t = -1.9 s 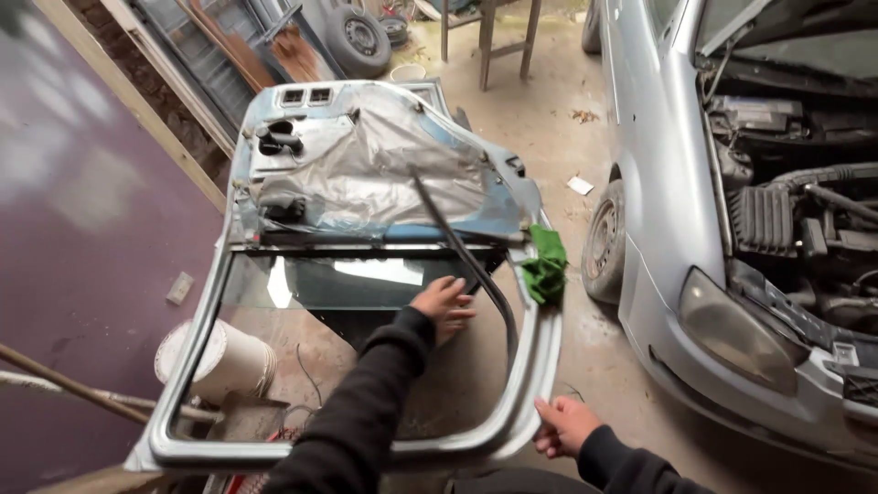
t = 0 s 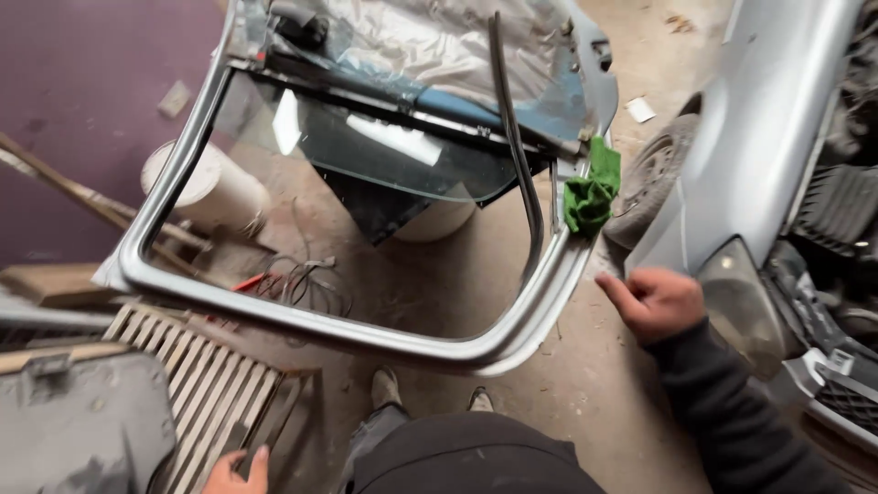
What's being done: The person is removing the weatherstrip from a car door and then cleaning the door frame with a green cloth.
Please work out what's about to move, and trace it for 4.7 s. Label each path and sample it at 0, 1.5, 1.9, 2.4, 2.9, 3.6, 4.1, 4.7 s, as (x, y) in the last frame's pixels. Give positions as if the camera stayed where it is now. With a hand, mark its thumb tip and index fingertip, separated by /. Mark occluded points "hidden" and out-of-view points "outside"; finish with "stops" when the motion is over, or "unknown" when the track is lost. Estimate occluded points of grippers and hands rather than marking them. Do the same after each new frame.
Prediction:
black rubber weatherstrip: (532, 226) (514, 167) (437, 182) (424, 182) (486, 219) (468, 180) (431, 144) (478, 222)
left hand: (263, 454)/(242, 461) (504, 338)/(466, 339) (499, 335)/(463, 337) (495, 335)/(460, 334) (487, 323)/(440, 303) (465, 322)/(425, 321) (463, 327)/(417, 301) (323, 319)/(300, 270)
right hand: (602, 277)/(643, 311) (494, 238)/(514, 234) (436, 257)/(451, 246) (428, 252)/(444, 240) (495, 228)/(519, 207) (479, 188)/(486, 231) (409, 123)/(433, 163) (495, 124)/(493, 178)

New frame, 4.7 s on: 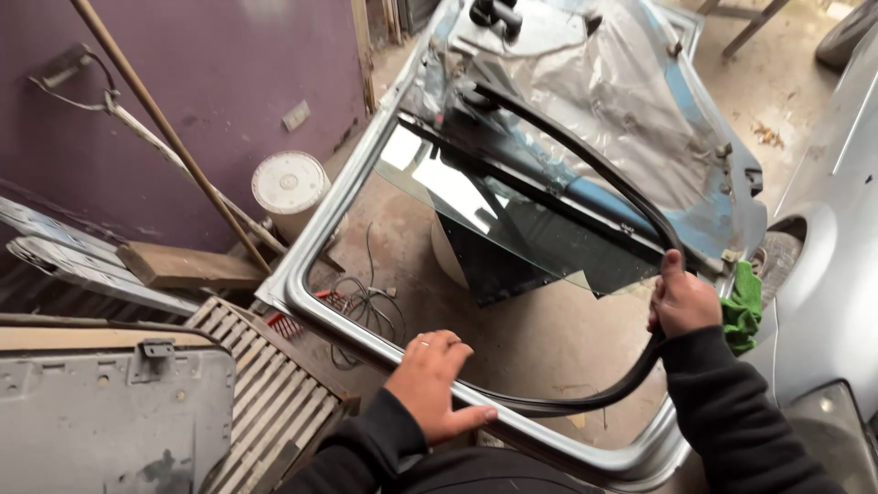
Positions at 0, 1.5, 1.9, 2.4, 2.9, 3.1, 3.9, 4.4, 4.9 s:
black rubber weatherstrip: (658, 343) (634, 365) (619, 310) (598, 272) (576, 324) (558, 326) (527, 286) (527, 315) (508, 300)
left hand: (494, 410)/(467, 352) (443, 356)/(445, 350) (439, 358)/(438, 364) (430, 370)/(442, 351) (326, 316)/(328, 331) (340, 303)/(337, 336) (344, 334)/(342, 354) (356, 332)/(353, 336) (353, 341)/(357, 336)
right hand: (676, 250)/(657, 297) (496, 373)/(520, 402) (502, 336)/(542, 335) (505, 307)/(525, 306) (399, 310)/(429, 344) (392, 309)/(425, 344) (403, 293)/(431, 312) (363, 295)/(395, 338) (364, 300)/(383, 315)

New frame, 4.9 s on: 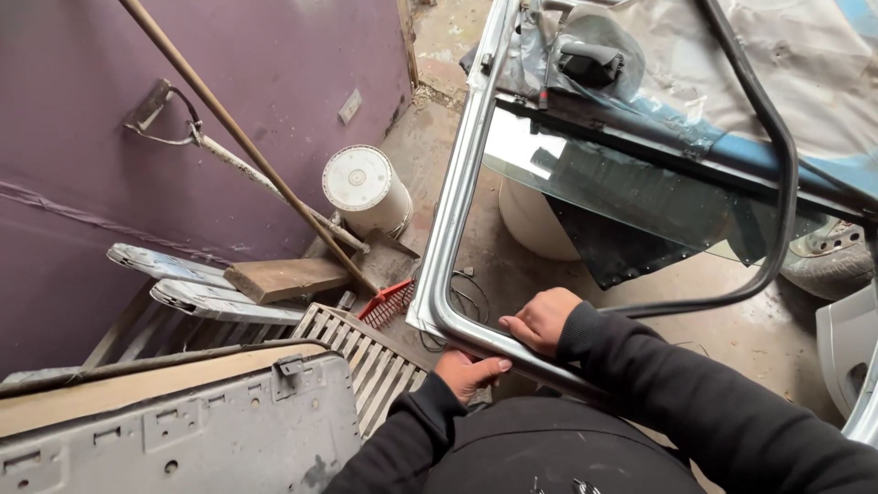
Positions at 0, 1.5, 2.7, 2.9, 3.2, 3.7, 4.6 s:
black rubber weatherstrip: (679, 307) (669, 281) (691, 264) (683, 265) (679, 262) (684, 260) (703, 280)
left hand: (502, 366)/(503, 358) (453, 270)/(414, 278) (460, 271)/(430, 278) (458, 269)/(431, 278) (459, 269)/(427, 275) (456, 262)/(428, 274) (476, 264)/(434, 281)
right hand: (507, 323)/(524, 332) (494, 291)/(516, 305) (468, 290)/(494, 310) (468, 288)/(496, 308) (472, 288)/(495, 299) (467, 290)/(493, 301) (473, 298)/(486, 307)

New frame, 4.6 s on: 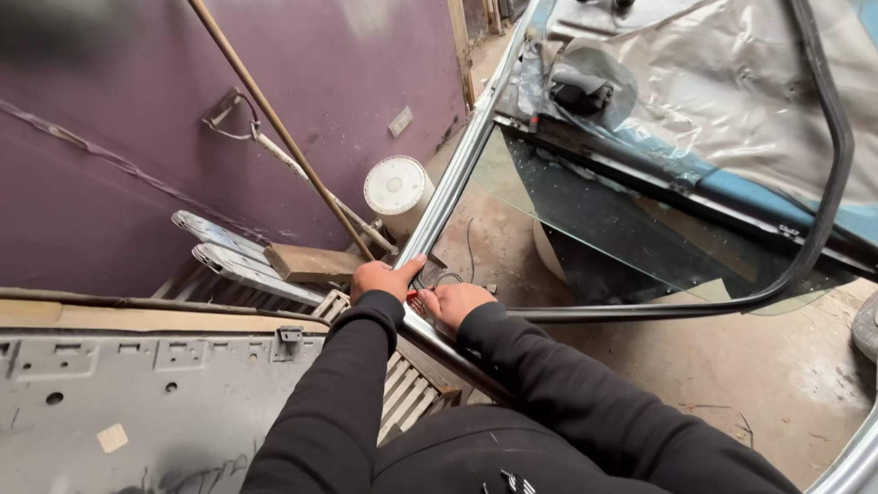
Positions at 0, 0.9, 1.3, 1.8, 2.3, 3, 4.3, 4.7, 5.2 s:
black rubber weatherstrip: (652, 312) (648, 311) (644, 315) (652, 314) (687, 321) (694, 333) (675, 335) (691, 339) (682, 345)
left hand: (427, 262)/(394, 274) (410, 250)/(394, 275) (412, 245)/(387, 274) (423, 254)/(387, 279) (425, 256)/(384, 281) (417, 280)/(384, 281) (388, 283)/(406, 294) (395, 286)/(407, 296) (420, 292)/(396, 234)
right hand: (424, 294)/(442, 308) (407, 251)/(430, 287) (410, 252)/(424, 289) (418, 268)/(430, 298) (464, 265)/(474, 292) (466, 225)/(462, 257) (462, 206)/(462, 238) (461, 210)/(465, 238) (462, 191)/(445, 218)

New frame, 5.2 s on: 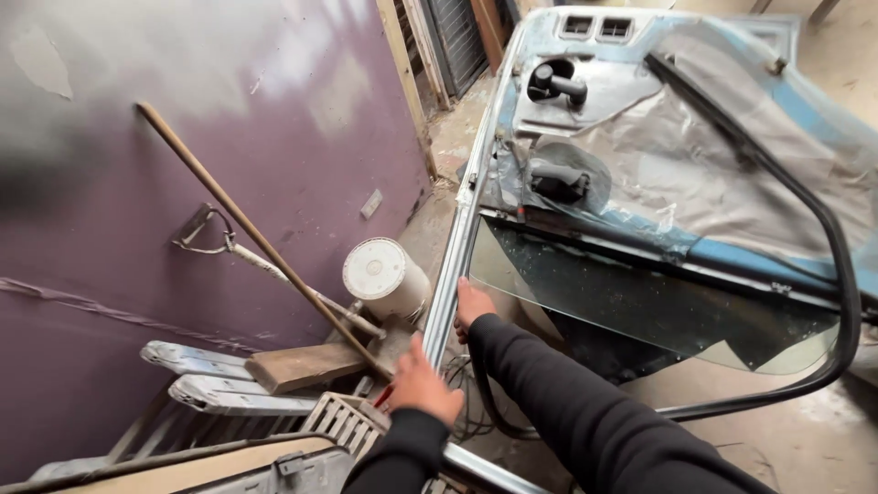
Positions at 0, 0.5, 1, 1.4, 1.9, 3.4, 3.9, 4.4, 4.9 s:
black rubber weatherstrip: (720, 406) (741, 408) (725, 400) (730, 393) (730, 407) (723, 413) (723, 411) (730, 408) (711, 407)
left hand: (446, 390)/(410, 333) (414, 359)/(407, 324) (413, 359)/(406, 325) (420, 375)/(394, 328) (522, 460)/(528, 446) (557, 477)/(517, 461) (518, 454)/(512, 460) (560, 491)/(515, 464) (509, 458)/(505, 466)
right hand: (467, 277)/(454, 306) (460, 283)/(462, 301) (459, 285)/(464, 306) (462, 280)/(465, 305) (456, 278)/(457, 299) (436, 309)/(473, 309) (435, 311)/(472, 312) (440, 308)/(478, 307) (501, 273)/(491, 278)

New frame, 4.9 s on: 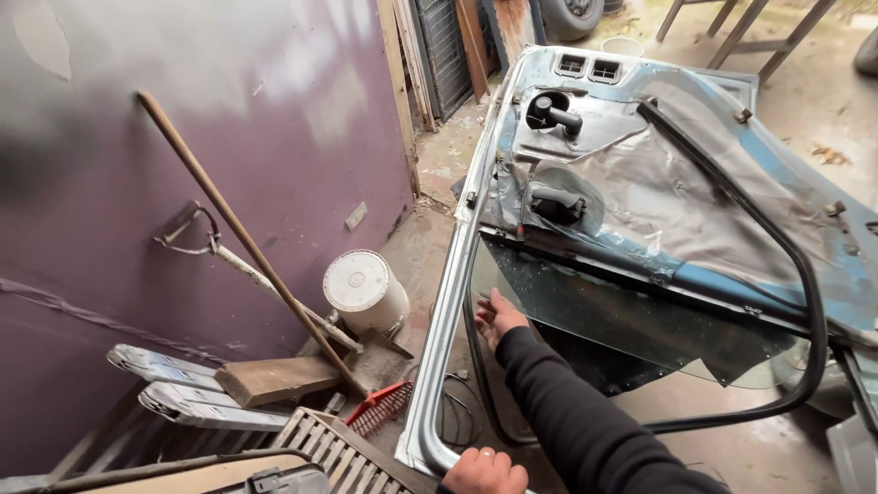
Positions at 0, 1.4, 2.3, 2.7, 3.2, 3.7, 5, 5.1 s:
black rubber weatherstrip: (700, 421) (696, 421) (682, 447) (700, 441) (717, 449) (673, 448) (665, 437) (667, 435)
left hand: (507, 470)/(503, 478) (542, 481)/(509, 459) (501, 407)/(475, 383) (501, 425)/(478, 394) (477, 484)/(514, 378) (515, 387)/(471, 356) (488, 373)/(467, 370) (490, 372)/(470, 367)
right hand: (498, 289)/(487, 294) (465, 343)/(469, 374) (517, 415)/(530, 421) (506, 413)/(520, 410) (482, 489)/(520, 408) (476, 492)/(522, 405) (489, 483)/(515, 444) (489, 480)/(516, 442)

